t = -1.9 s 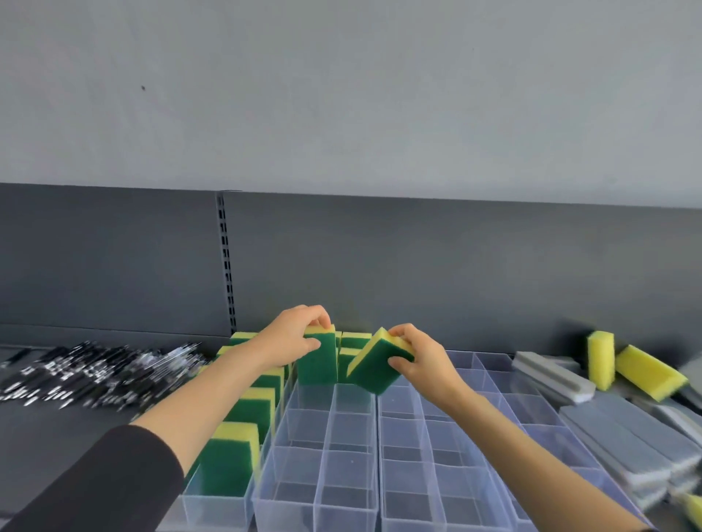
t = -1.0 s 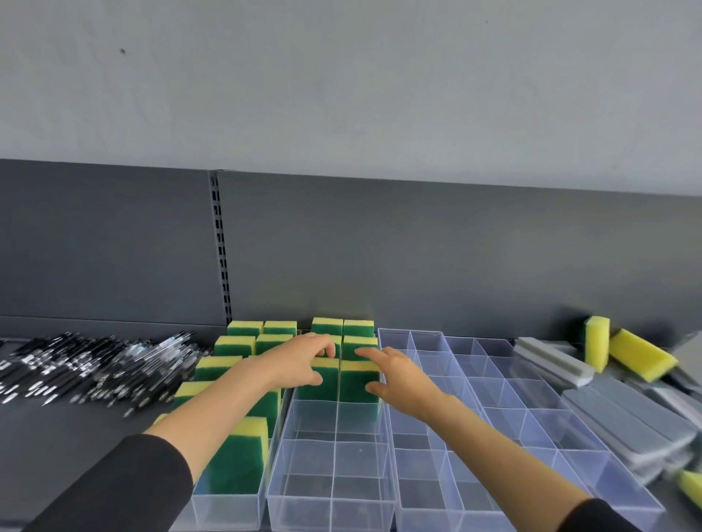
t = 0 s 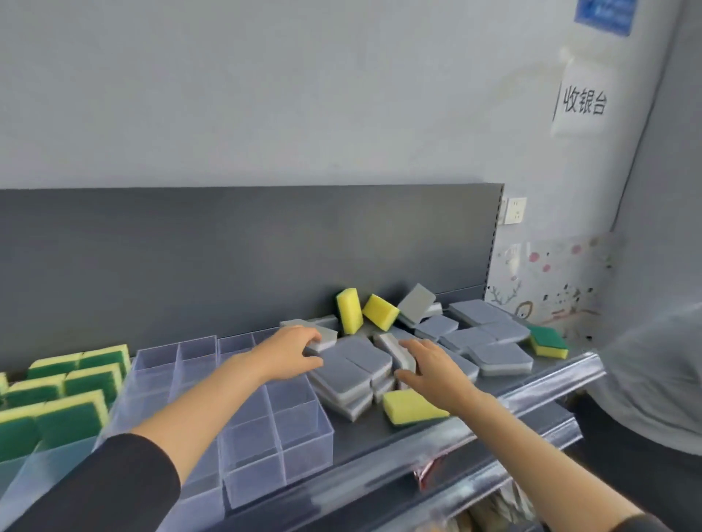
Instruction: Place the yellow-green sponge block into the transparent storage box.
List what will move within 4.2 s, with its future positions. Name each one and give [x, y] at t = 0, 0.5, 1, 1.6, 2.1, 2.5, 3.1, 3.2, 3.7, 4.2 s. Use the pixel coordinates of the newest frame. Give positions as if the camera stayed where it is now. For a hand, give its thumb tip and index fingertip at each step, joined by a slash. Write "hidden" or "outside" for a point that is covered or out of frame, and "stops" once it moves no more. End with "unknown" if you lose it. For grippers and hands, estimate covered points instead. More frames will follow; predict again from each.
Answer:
yellow-green sponge: [349, 310] [349, 310] [357, 314] [360, 318] [368, 305] [369, 318] [263, 339] [224, 345] outside outside
yellow-green sponge: [381, 312] [381, 312] [381, 312] [381, 309] [405, 297] [420, 318] [325, 339] [289, 347] [83, 419] [40, 456]
left hand: [321, 356]/[320, 333] [358, 339]/[359, 317] [334, 321]/[356, 304] [326, 307]/[348, 307] [357, 302]/[358, 291] [359, 322]/[355, 308] [250, 345]/[242, 323] [214, 348]/[208, 325] outside outside
right hand: [393, 366]/[397, 336] [443, 359]/[443, 333] [412, 320]/[396, 302] [405, 338]/[389, 319] [416, 300]/[410, 284] [432, 316]/[425, 294] [339, 326]/[333, 304] [304, 329]/[298, 309] [103, 392]/[95, 371] [63, 423]/[53, 409]

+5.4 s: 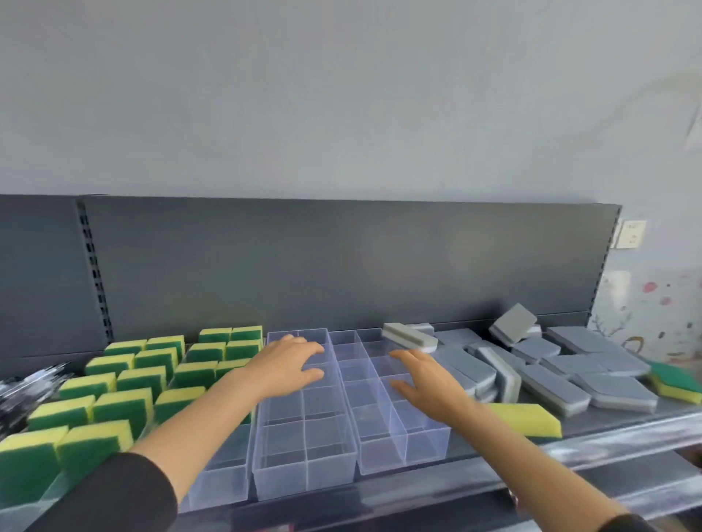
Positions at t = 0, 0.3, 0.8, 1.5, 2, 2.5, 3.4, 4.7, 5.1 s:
yellow-green sponge: [524, 420] [524, 420] [524, 420] [575, 404] [612, 352] [595, 341] [580, 328] [220, 358] [159, 423]
yellow-green sponge: [675, 382] [675, 382] [675, 382] [675, 382] [675, 382] [677, 377] [642, 349] [289, 368] [233, 415]
left hand: [323, 366]/[325, 343] [413, 367]/[412, 346] [541, 409]/[531, 379] [583, 412]/[577, 391] [628, 351]/[623, 334] [609, 339]/[604, 327] [591, 322]/[585, 308] [228, 343]/[230, 327] [169, 403]/[178, 378]
right hand: [391, 375]/[390, 347] [482, 383]/[479, 353] [604, 422]/[598, 392] [676, 432]/[669, 406] [693, 395]/[694, 376] [657, 384]/[676, 376] [635, 357]/[638, 341] [300, 353]/[287, 326] [240, 398]/[233, 378]

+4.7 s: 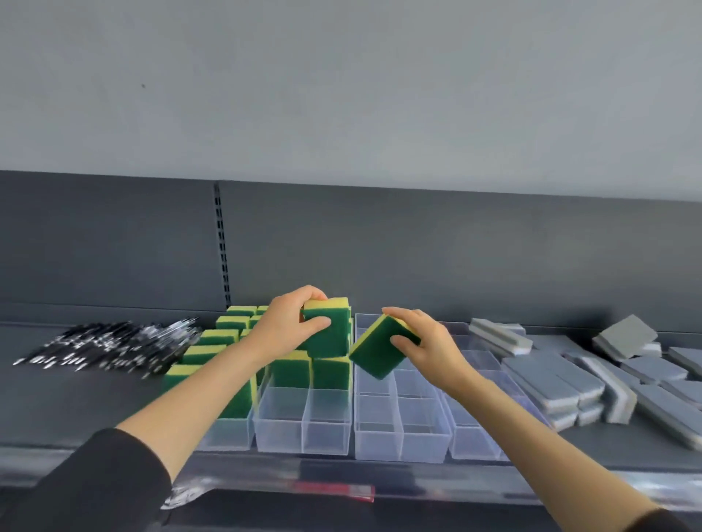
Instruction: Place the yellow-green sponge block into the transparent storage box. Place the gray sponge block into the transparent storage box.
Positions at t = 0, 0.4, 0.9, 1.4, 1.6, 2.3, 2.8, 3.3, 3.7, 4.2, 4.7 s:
yellow-green sponge: [326, 327] [274, 375] [276, 397] [277, 397] [277, 397] [277, 397] hidden hidden hidden hidden hidden
yellow-green sponge: [383, 346] [332, 380] [326, 399] [322, 391] stops
gray sponge: [570, 376] [570, 376] [570, 376] [570, 376] [570, 376] [570, 376] [570, 376] [570, 376] [571, 381] [591, 372] [613, 365]
gray sponge: [610, 388] [610, 388] [610, 388] [610, 388] [610, 388] [610, 388] [610, 388] [610, 388] [603, 380] [655, 366] [699, 383]
left hand: [331, 315]/[332, 302] [280, 361]/[286, 341] [279, 391]/[285, 368] [301, 377]/[296, 350] [324, 365]/[321, 341] [478, 363]/[471, 344] [560, 384]/[548, 362] [589, 377]/[569, 346] [584, 381]/[548, 353] [604, 383]/[585, 334] [615, 350]/[616, 334]
right hand: [394, 333]/[382, 306] [338, 366]/[333, 347] [328, 386]/[312, 370] [332, 387]/[327, 352] [359, 377]/[358, 344] [557, 384]/[554, 355] [647, 414]/[641, 389] [621, 398]/[629, 377] [610, 396]/[620, 391] [669, 382]/[682, 378] outside

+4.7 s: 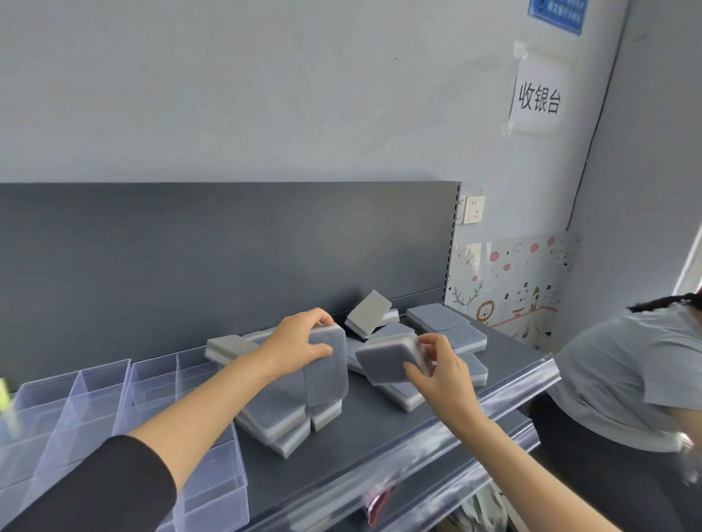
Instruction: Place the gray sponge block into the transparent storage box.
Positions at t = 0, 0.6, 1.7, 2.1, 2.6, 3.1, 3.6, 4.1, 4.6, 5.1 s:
gray sponge: [326, 364] [244, 374] outside [21, 361] [31, 383] [29, 377] stops
gray sponge: [391, 360] [333, 363] [75, 351] [90, 357] [90, 373] [92, 364] stops
gray sponge: [230, 349] [230, 349] [230, 349] [230, 349] [230, 349] [230, 349] [230, 349] [252, 359] [259, 367] [254, 324]
gray sponge: [272, 410] [272, 410] [272, 410] [272, 410] [272, 410] [272, 410] [272, 410] [264, 401] [307, 373] [317, 360]
left hand: [331, 345]/[334, 326] [251, 346]/[258, 323] [2, 347]/[23, 319] [35, 348]/[52, 325] [43, 378]/[63, 360] [59, 364]/[72, 331] [209, 349]/[219, 325] [247, 377]/[257, 343] [253, 390]/[266, 352] [245, 326]/[253, 311]
right hand: [406, 360]/[415, 338] [356, 347]/[356, 321] [104, 336]/[93, 321] [116, 333]/[101, 325] [108, 359]/[96, 353] [126, 349]/[120, 324] [260, 372]/[262, 351] [266, 433]/[265, 387] [318, 396]/[309, 368] [328, 364]/[339, 337]

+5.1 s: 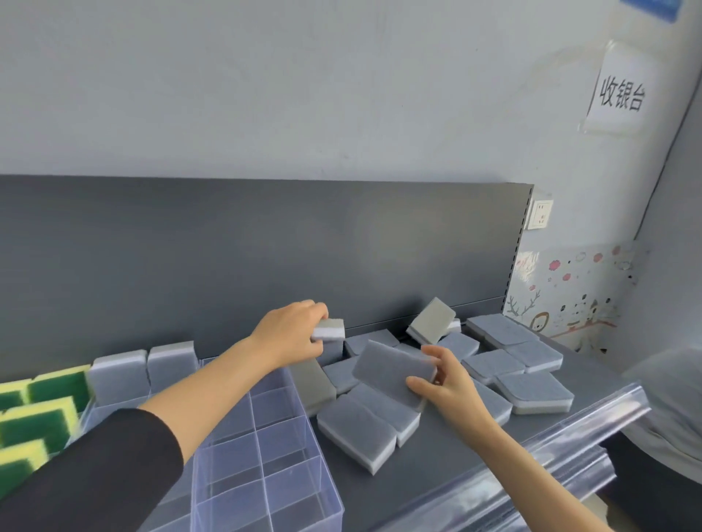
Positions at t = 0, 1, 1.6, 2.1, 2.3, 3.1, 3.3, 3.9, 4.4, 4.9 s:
gray sponge: [326, 330] [81, 382] [95, 397] [105, 411] [100, 405] stops
gray sponge: [394, 373] [193, 380] [156, 392] [155, 399] [158, 394] stops
gray sponge: [393, 410] [393, 410] [393, 410] [393, 410] [393, 410] [393, 410] [393, 410] [393, 410] [409, 419] [415, 423]
gray sponge: [490, 403] [490, 403] [490, 403] [490, 403] [490, 403] [490, 403] [490, 403] [490, 403] [464, 405] [456, 414]
left hand: [317, 332]/[323, 316] [57, 371]/[74, 340] [77, 377]/[96, 350] [87, 401]/[111, 371] [98, 403]/[110, 361] [302, 387]/[296, 354] [353, 401]/[343, 365] [384, 403]/[355, 396] [422, 416]/[396, 397] [420, 401]/[415, 379]
right hand: [406, 378]/[416, 349] [221, 359]/[212, 331] [172, 371]/[148, 355] [171, 391]/[159, 372] [173, 394]/[161, 359] [378, 394]/[375, 356] [428, 405]/[423, 368] [490, 400]/[490, 379] [466, 398]/[482, 402] [446, 395]/[466, 378]

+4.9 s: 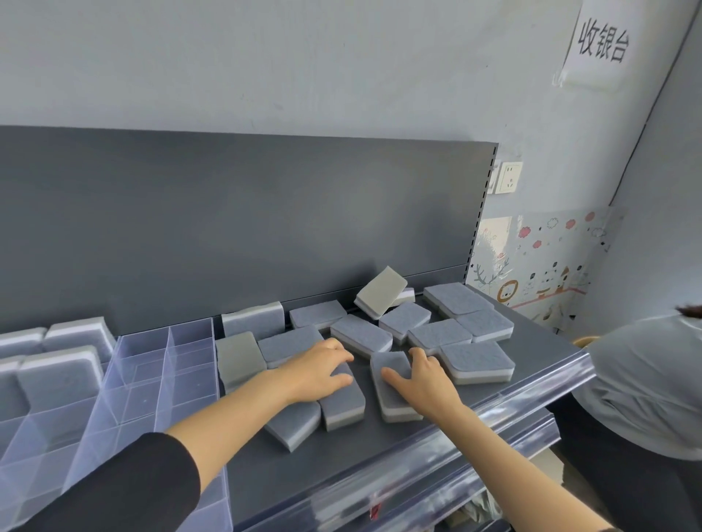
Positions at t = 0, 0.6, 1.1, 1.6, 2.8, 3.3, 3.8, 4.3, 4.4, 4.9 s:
gray sponge: [342, 397] [345, 389] [334, 353] [161, 349] outside outside stops
gray sponge: [395, 386] [396, 387] [402, 368] [263, 356] [36, 417] stops
gray sponge: [293, 424] [293, 424] [293, 424] [293, 424] [293, 424] [293, 424] [293, 424] [293, 424] [293, 424] [298, 411]
left hand: [353, 375]/[355, 351] [354, 383]/[332, 355] [331, 339]/[327, 311] [155, 332]/[159, 300] outside outside [130, 387]/[132, 344] [267, 400]/[270, 353] [274, 415]/[282, 361] [296, 427]/[318, 383]
right hand: [383, 367]/[411, 349] [382, 374]/[393, 365] [400, 355]/[404, 335] [270, 339]/[276, 312] [65, 406]/[53, 377] [66, 405]/[80, 351] [230, 382]/[245, 339] [358, 392]/[366, 357] [367, 392]/[374, 359] [381, 366]/[389, 340]

